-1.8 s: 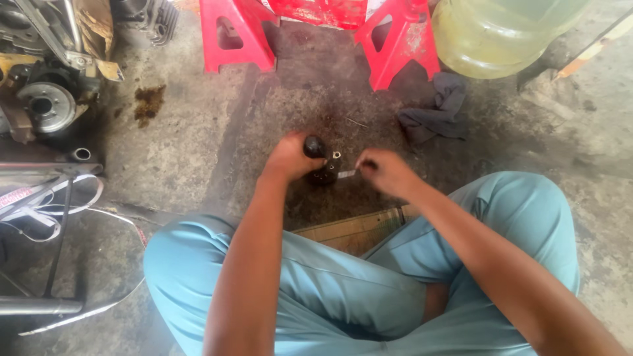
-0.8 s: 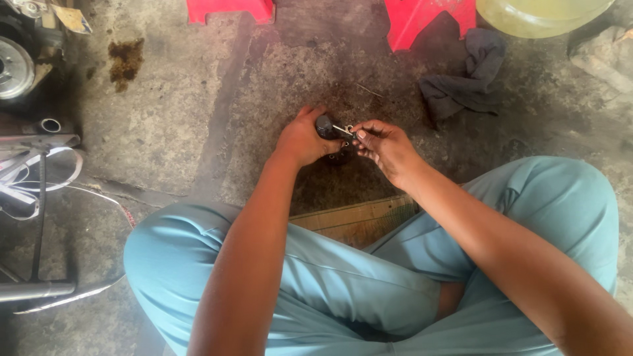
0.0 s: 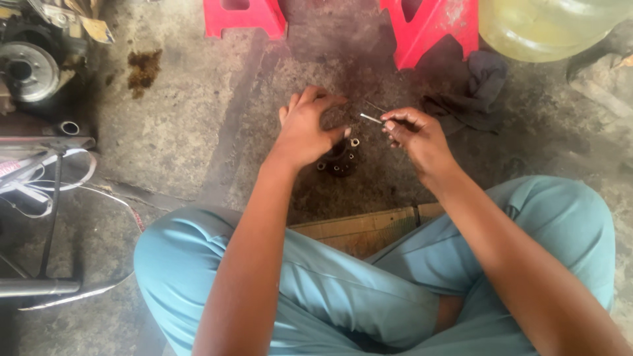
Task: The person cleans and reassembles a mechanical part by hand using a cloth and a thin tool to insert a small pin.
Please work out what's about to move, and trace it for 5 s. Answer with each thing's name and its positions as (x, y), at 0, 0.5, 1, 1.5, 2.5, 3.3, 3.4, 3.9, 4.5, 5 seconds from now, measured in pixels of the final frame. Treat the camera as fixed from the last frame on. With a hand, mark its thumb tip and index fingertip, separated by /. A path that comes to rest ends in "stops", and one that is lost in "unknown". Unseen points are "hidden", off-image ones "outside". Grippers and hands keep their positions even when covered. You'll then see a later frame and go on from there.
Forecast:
small green-handled screwdriver: (383, 123) (380, 122) (386, 118) (357, 148) (349, 147) (353, 144) (355, 141) (353, 144) (358, 142) (358, 140)
left hand: (345, 136)/(342, 104) (353, 109)/(345, 107) (327, 139)/(336, 99) (336, 167)/(335, 124) (337, 168)/(339, 125) stops
right hand: (387, 125)/(383, 120) (386, 123)/(382, 118) (389, 127)/(385, 117) (357, 151)/(357, 147) (349, 151)/(348, 147) (356, 148)/(355, 142) (358, 144)/(358, 139) (357, 148)/(356, 142) (360, 145)/(361, 140) (359, 142)/(360, 136)

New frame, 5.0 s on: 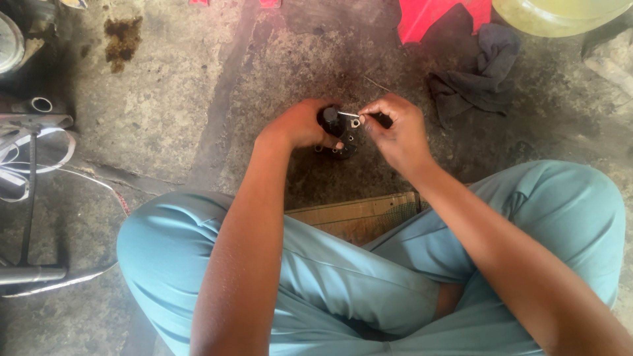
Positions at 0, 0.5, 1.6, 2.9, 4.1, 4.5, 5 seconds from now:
small green-handled screwdriver: (360, 117) (365, 110) (390, 89) (488, 123) (483, 150) stops
grey cloth rag: (479, 77) (479, 77) (479, 77) (479, 77) (466, 69) (552, 66) (469, 82)
left hand: (337, 151)/(338, 104) (337, 147)/(335, 103) (325, 85)/(303, 78) (365, 83)/(368, 78) (343, 159)/(310, 110) (341, 143)/(314, 111) (342, 126)/(313, 104)
right hand: (361, 119)/(362, 112) (365, 114)/(367, 107) (392, 93)/(397, 87) (500, 120)/(493, 116) (496, 40)/(504, 44) (622, 28)/(613, 19) (516, 71)/(524, 36)

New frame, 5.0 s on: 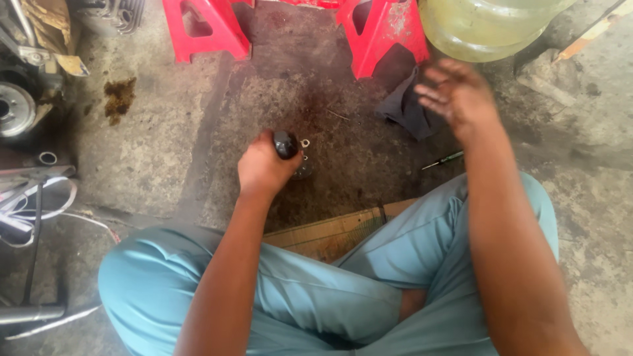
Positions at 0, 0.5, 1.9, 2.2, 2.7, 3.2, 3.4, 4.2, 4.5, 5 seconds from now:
dark metal starter motor housing: (290, 153) (301, 131) (364, 96) (361, 101) (363, 96) (360, 101) (363, 102) (370, 105) (364, 90) (366, 81)
grey cloth rag: (408, 105) (396, 102) (389, 106) (378, 107) (385, 107) (373, 99) (377, 102) (385, 113) (395, 80) (432, 54)
left hand: (301, 154)/(275, 139) (317, 137)/(289, 120) (375, 126)/(355, 82) (375, 126)/(356, 85) (364, 125)/(358, 79) (362, 128)/(360, 84) (365, 131)/(360, 89) (370, 131)/(370, 90) (375, 118)/(366, 74) (390, 101)/(360, 69)
right hand: (441, 92)/(444, 64) (419, 131)/(423, 123) (390, 99)/(381, 89) (386, 97)/(375, 88) (399, 98)/(389, 91) (388, 96)/(383, 89) (394, 95)/(384, 94) (396, 98)/(392, 106) (447, 63)/(425, 83) (478, 49)/(457, 59)

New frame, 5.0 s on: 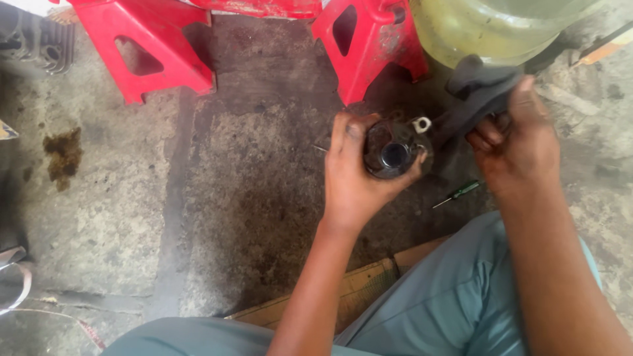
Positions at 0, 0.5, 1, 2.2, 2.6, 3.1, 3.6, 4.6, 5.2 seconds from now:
dark metal starter motor housing: (394, 148) (385, 150) (387, 150) (395, 153) (403, 162) (404, 162) (403, 166) (310, 186) (291, 160)
grey cloth rag: (477, 94) (426, 133) (426, 122) (412, 170) (417, 167) (414, 165) (417, 157) (425, 141) (425, 141)
left hand: (419, 157)/(378, 120) (388, 157)/(365, 117) (363, 160)/(371, 122) (372, 148)/(383, 116) (376, 151)/(390, 123) (379, 156)/(392, 127) (376, 172)/(419, 115) (294, 162)/(286, 147) (276, 140)/(262, 128)
right hand: (532, 77)/(502, 89) (438, 113)/(424, 121) (428, 126)/(442, 95) (404, 137)/(393, 125) (407, 140)/(395, 129) (405, 143)/(393, 140) (400, 132)/(388, 141) (346, 167)/(340, 159) (354, 151)/(340, 136)

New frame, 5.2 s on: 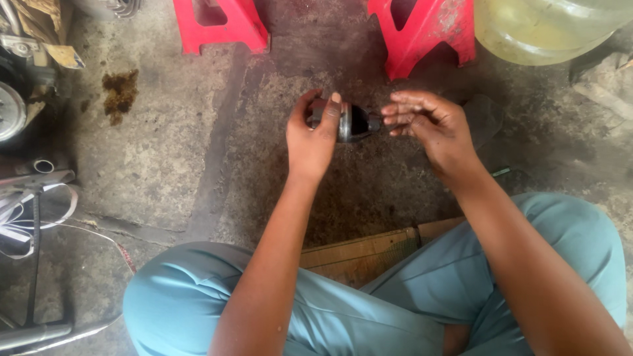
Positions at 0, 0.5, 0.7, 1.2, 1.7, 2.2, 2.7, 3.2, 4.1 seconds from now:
dark metal starter motor housing: (345, 122) (345, 124) (345, 125) (327, 121) (321, 121) (323, 121) (319, 120) (319, 121) (316, 114)
left hand: (338, 99)/(322, 91) (336, 100)/(321, 92) (338, 101)/(321, 92) (348, 116)/(310, 98) (341, 116)/(302, 98) (339, 116)/(300, 98) (339, 113)/(298, 95) (337, 113)/(296, 92) (333, 99)/(293, 87)
right hand: (407, 118)/(397, 102) (416, 100)/(410, 115) (390, 118)/(390, 124) (362, 153)/(352, 138) (361, 162)/(348, 149) (355, 166)/(343, 155) (351, 182)/(335, 174) (352, 196)/(334, 183) (365, 176)/(348, 164)

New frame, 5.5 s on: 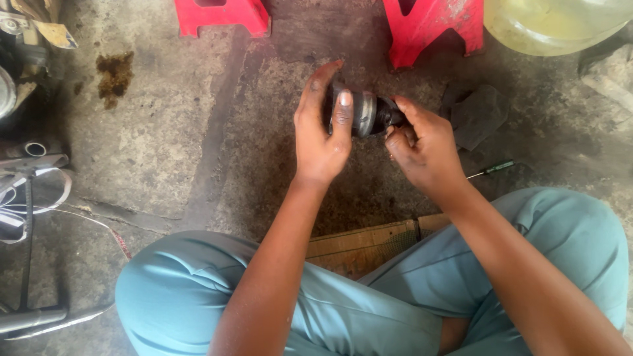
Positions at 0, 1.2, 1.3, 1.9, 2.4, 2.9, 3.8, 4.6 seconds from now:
dark metal starter motor housing: (362, 114) (373, 116) (364, 109) (348, 104) (346, 103) (350, 106) (355, 108) (355, 111)
left hand: (348, 91)/(337, 63) (358, 97)/(343, 62) (342, 87)/(333, 60) (317, 84)/(315, 66) (316, 82)/(314, 64) (320, 85)/(316, 66) (333, 97)/(320, 69) (331, 96)/(322, 68)
right hand: (389, 133)/(389, 102) (407, 121)/(399, 99) (409, 112)/(404, 92) (404, 110)/(402, 109) (416, 112)/(410, 119) (383, 123)/(383, 89) (399, 119)/(394, 107) (393, 116)/(376, 98)

